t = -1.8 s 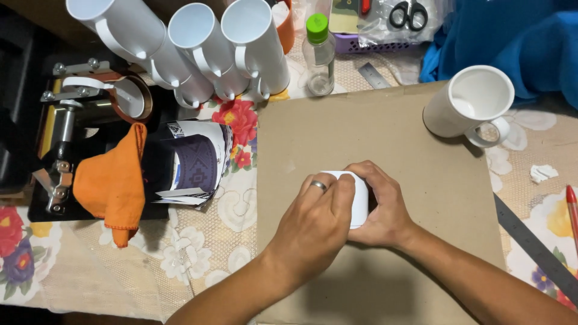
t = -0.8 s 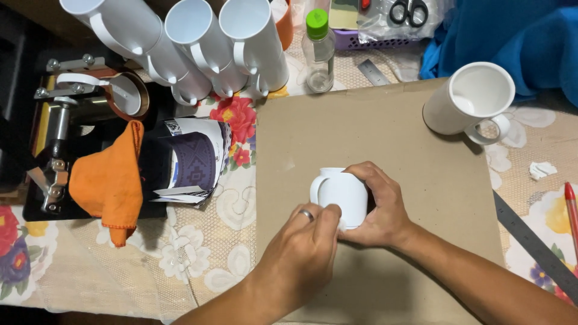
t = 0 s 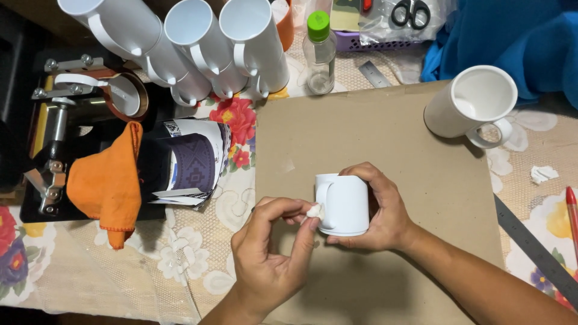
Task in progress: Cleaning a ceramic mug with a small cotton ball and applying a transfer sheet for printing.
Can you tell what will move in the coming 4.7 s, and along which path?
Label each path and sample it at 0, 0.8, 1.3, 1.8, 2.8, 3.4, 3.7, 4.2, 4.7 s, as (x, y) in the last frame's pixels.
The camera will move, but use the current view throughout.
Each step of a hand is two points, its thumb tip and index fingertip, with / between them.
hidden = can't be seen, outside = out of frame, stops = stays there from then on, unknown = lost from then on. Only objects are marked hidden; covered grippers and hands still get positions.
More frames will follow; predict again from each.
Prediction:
small white cotton ball: (315, 211) hidden hidden hidden (282, 221) (279, 196) (280, 194) (291, 198) (337, 214)
left hand: (312, 220)/(303, 206) (312, 214)/(339, 189) (309, 216)/(338, 197) (310, 214)/(341, 190) (278, 233)/(253, 204) (266, 204)/(261, 191) (268, 200)/(262, 184) (299, 218)/(279, 188) (333, 220)/(335, 209)
right hand: (332, 244)/(344, 178) (330, 229)/(341, 184) (329, 232)/(338, 183) (331, 228)/(341, 185) (332, 243)/(342, 179) (331, 245)/(341, 180) (342, 250)/(345, 177) (355, 261)/(344, 180) (329, 257)/(332, 185)

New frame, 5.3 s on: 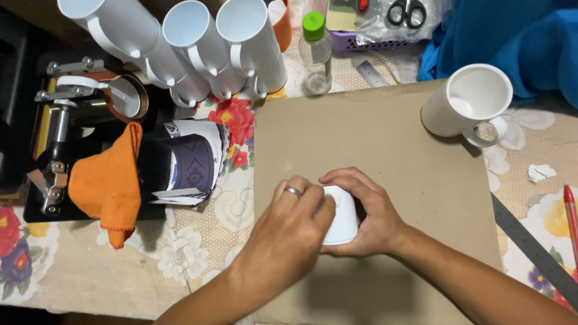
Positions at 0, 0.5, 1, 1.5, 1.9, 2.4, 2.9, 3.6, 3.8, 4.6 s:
small white cotton ball: hidden hidden hidden hidden hidden (280, 168) (294, 172) (324, 204) hidden hidden
left hand: (310, 222)/(324, 207) (327, 238)/(325, 245) (311, 238)/(319, 249) (322, 242)/(322, 251) (330, 206)/(337, 206) (277, 175)/(276, 167) (294, 184)/(290, 175) (309, 211)/(320, 203) (314, 241)/(315, 244) (313, 222)/(314, 228)
right hand: (318, 249)/(325, 186) (319, 244)/(325, 189) (323, 242)/(326, 190) (322, 242)/(327, 189) (323, 248)/(329, 181) (331, 255)/(335, 177) (326, 268)/(322, 183) (336, 260)/(328, 185) (331, 263)/(324, 192) (328, 270)/(323, 199)

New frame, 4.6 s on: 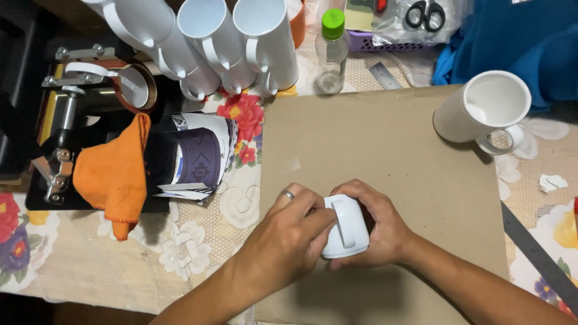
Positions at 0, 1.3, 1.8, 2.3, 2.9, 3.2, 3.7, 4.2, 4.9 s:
small white cotton ball: hidden hidden hidden hidden hidden (305, 228) (306, 206) (329, 206) hidden
left hand: (324, 222)/(326, 228) (323, 218)/(321, 223) (317, 219)/(318, 225) (329, 248)/(326, 258) (329, 234)/(332, 240) (305, 233)/(308, 230) (302, 215)/(307, 208) (324, 209)/(325, 203) (322, 206)/(332, 202)
right hand: (336, 271)/(333, 200) (336, 268)/(334, 197) (336, 270)/(332, 199) (337, 268)/(332, 201) (331, 269)/(332, 201) (341, 264)/(336, 192) (345, 260)/(333, 186) stops

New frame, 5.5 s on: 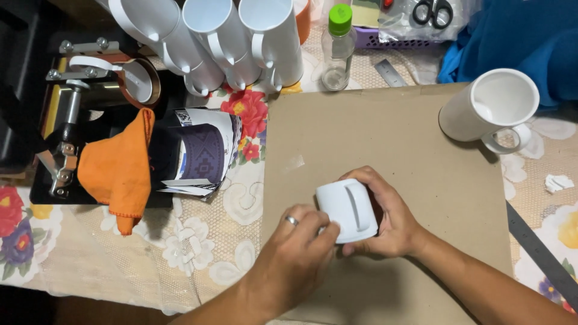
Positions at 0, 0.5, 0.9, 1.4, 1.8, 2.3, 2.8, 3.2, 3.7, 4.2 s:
small white cotton ball: hidden hidden hidden (317, 226) (330, 202) (321, 202) (311, 201) (303, 201) (331, 188) hidden
left hand: (332, 236)/(334, 234) (324, 202)/(329, 196) (332, 205)/(336, 198) (309, 234)/(315, 224) (323, 207)/(326, 199) (318, 208)/(324, 217) (317, 207)/(323, 214) (293, 207)/(299, 195) (325, 190)/(327, 181) (329, 209)/(331, 214)
right hand: (349, 254)/(341, 186) (342, 261)/(336, 189) (343, 258)/(336, 186) (351, 260)/(337, 182) (354, 265)/(339, 187) (352, 259)/(338, 183) (352, 255)/(339, 182) (348, 257)/(340, 184) (355, 253)/(339, 179) (349, 256)/(340, 182)

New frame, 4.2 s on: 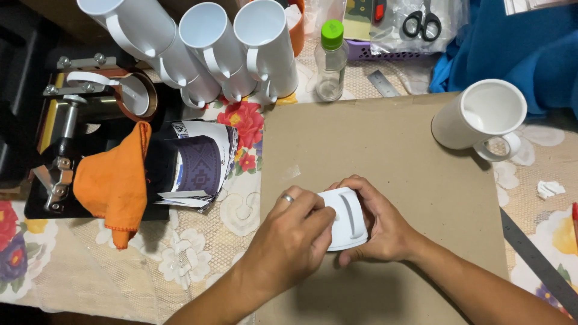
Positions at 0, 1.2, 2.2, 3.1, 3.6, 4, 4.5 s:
small white cotton ball: hidden hidden hidden hidden hidden (319, 181) (258, 166)
left hand: (325, 220)/(326, 225) (326, 200)/(327, 200) (328, 227)/(329, 236) (322, 214)/(327, 211) (329, 222)/(329, 225) (312, 183)/(319, 183) (256, 171)/(256, 165)
right hand: (345, 266)/(335, 192) (339, 265)/(333, 192) (339, 271)/(333, 194) (335, 268)/(332, 196) (336, 272)/(330, 198) (332, 267)/(336, 196) (341, 266)/(335, 189)

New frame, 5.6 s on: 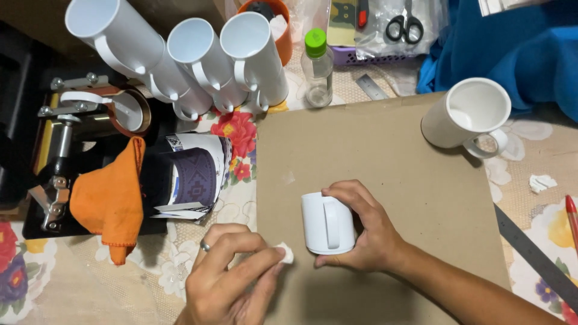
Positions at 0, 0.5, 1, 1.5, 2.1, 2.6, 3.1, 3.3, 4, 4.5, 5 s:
white paper-wrapped mug: (328, 222) (329, 220) (333, 217) (336, 223) (336, 220) (329, 218) (335, 223) (335, 222) (339, 226) (342, 220) (344, 221)
small white cotton ball: (284, 253) (310, 248) hidden hidden hidden (240, 219) hidden hidden hidden (307, 240) hidden
left hand: (281, 257)/(281, 251) (306, 256)/(306, 247) (316, 234)/(324, 239) (320, 214)/(323, 212) (325, 217)/(327, 216) (237, 221)/(229, 209) (334, 245)/(329, 216) (327, 237)/(326, 246) (334, 228)/(335, 227) (303, 244)/(303, 233) (320, 232)/(335, 227)
right hand: (318, 269)/(324, 193) (307, 254)/(328, 184) (317, 235)/(334, 192) (316, 244)/(332, 196) (319, 236)/(332, 193) (316, 267)/(332, 190) (316, 263)/(333, 192) (318, 249)/(334, 195) (318, 250)/(337, 199) (324, 263)/(347, 191) (324, 244)/(343, 195)

